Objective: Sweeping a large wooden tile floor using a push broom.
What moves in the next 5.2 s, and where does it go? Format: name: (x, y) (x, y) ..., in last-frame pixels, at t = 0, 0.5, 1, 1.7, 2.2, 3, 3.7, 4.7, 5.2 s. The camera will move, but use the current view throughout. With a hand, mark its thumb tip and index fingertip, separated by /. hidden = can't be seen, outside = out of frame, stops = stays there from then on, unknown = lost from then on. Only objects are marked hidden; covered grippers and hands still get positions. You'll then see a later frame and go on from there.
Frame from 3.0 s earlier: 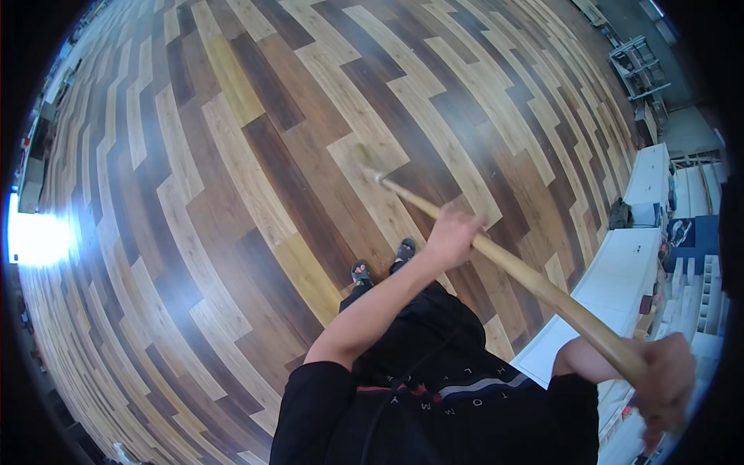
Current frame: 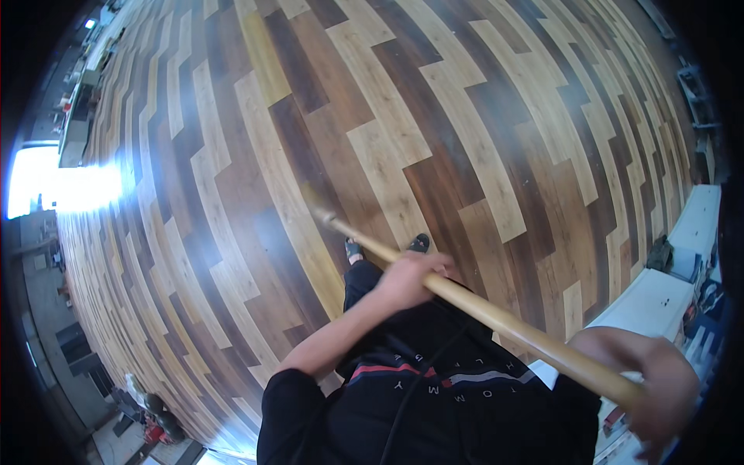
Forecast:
broom with bamboo handle: (453, 293) (359, 221) (260, 170) (342, 96) (335, 30) (327, 35) (244, 53) (248, 8) outside
left hand: (438, 281)/(447, 265) (375, 229)/(384, 218) (341, 194)/(337, 178) (368, 128)/(372, 113) (391, 66)/(390, 57) (358, 68)/(369, 61) (251, 93)/(255, 88) (274, 54)/(277, 53) (341, 29)/(346, 25)

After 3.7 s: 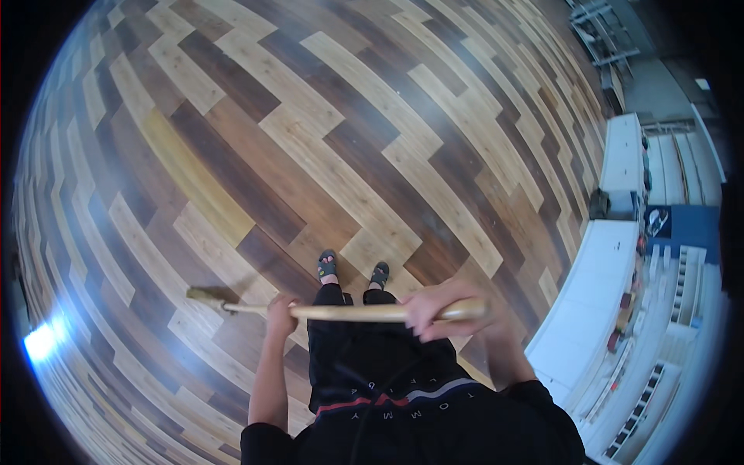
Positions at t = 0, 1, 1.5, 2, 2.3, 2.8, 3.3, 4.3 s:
broom with bamboo handle: (325, 313) (385, 311) (481, 290) (554, 314) (500, 351) (406, 391) (389, 308) (490, 294)
left hand: (296, 308)/(298, 301) (357, 294)/(360, 290) (442, 254)/(449, 250) (596, 311)/(597, 296) (571, 411)/(576, 402) (464, 407)/(463, 403) (470, 280)/(469, 274) (660, 259)/(632, 263)
right hand: (426, 338)/(425, 334) (596, 375)/(556, 376) (606, 449)/(590, 431) (511, 306)/(527, 284) (446, 337)/(450, 329) (375, 389)/(378, 392) (365, 328)/(369, 319) (434, 296)/(437, 285)

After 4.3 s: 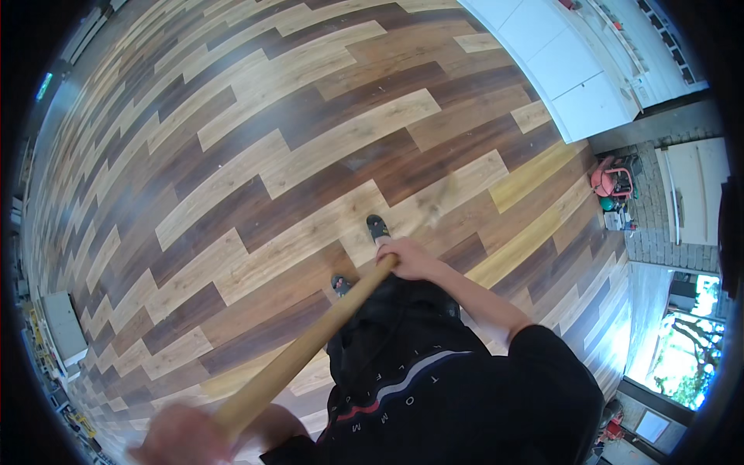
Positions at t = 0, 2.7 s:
broom with bamboo handle: (355, 298) (290, 126)
right hand: (390, 265)/(378, 260) (300, 123)/(289, 116)

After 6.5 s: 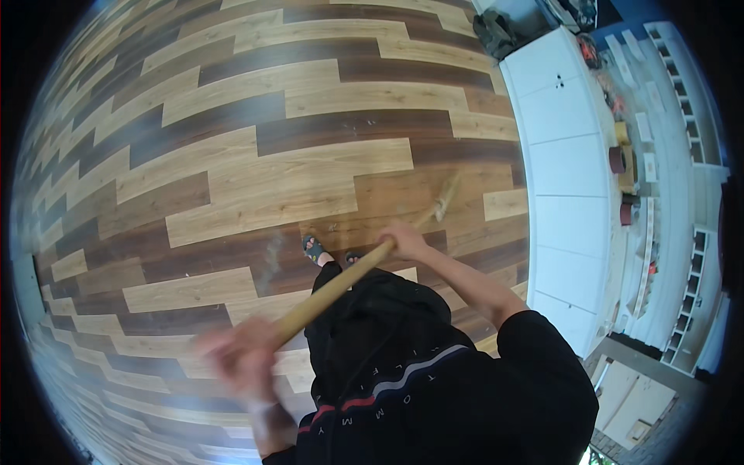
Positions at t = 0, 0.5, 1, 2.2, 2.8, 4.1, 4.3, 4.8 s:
broom with bamboo handle: (355, 273) (219, 278) (383, 218) (313, 69) (301, 28) (257, 58) (226, 224) (335, 151)
right hand: (376, 252)/(370, 245) (233, 274)/(222, 274) (382, 236)/(380, 231) (312, 131)/(304, 128) (337, 78)/(321, 77) (272, 75)/(237, 66) (276, 132)/(235, 133) (315, 67)/(280, 73)

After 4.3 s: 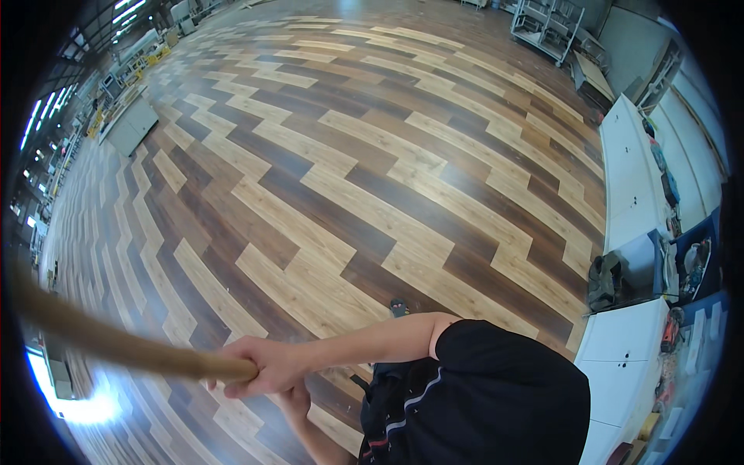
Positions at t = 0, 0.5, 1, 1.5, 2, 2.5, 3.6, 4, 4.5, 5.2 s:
broom with bamboo handle: (221, 367) (346, 356) (347, 303) (314, 389) (309, 347) (258, 364) (205, 278) (210, 374) (184, 314) (177, 413)
left hand: (298, 371)/(277, 359) (349, 377)/(344, 372) (360, 293)/(360, 284) (336, 382)/(329, 380) (334, 326)/(330, 318) (294, 351)/(285, 345) (237, 283)/(231, 272) (237, 386)/(236, 381) (223, 311)/(221, 299) (200, 421)/(201, 419)
right hand: (230, 391)/(217, 379) (337, 326)/(320, 307) (442, 352)/(415, 330) (361, 372)/(357, 366) (335, 380)/(339, 355) (248, 303)/(262, 304) (181, 123)/(171, 131) (186, 345)/(180, 345) (119, 322)/(108, 313) (148, 397)/(146, 397)

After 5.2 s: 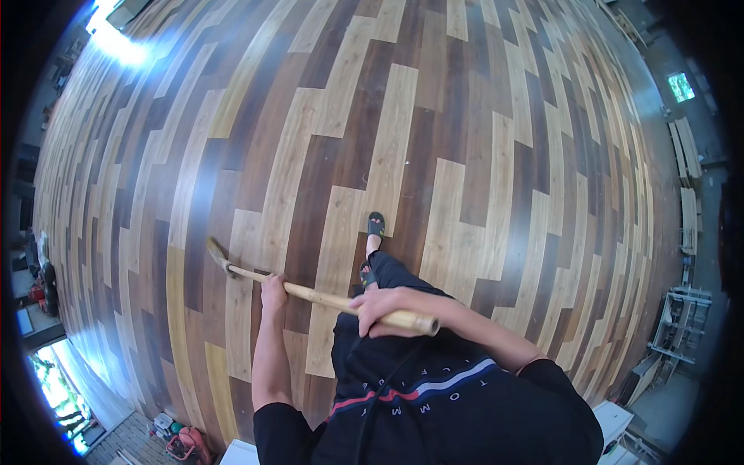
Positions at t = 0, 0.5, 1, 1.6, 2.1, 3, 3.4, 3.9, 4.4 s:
broom with bamboo handle: (312, 295) (467, 216) (332, 147) (322, 183) (250, 131) (288, 161) (338, 159) (291, 178) (437, 171)
left hand: (288, 281)/(290, 279) (463, 233)/(472, 228) (329, 182)/(338, 174) (336, 212)/(351, 206) (281, 164)/(289, 146) (290, 177)/(299, 173) (359, 186)/(370, 184) (292, 200)/(295, 198) (420, 197)/(430, 195)
right hand: (379, 331)/(375, 329) (628, 318)/(631, 300) (518, 148)/(505, 128) (358, 215)/(397, 196) unknown

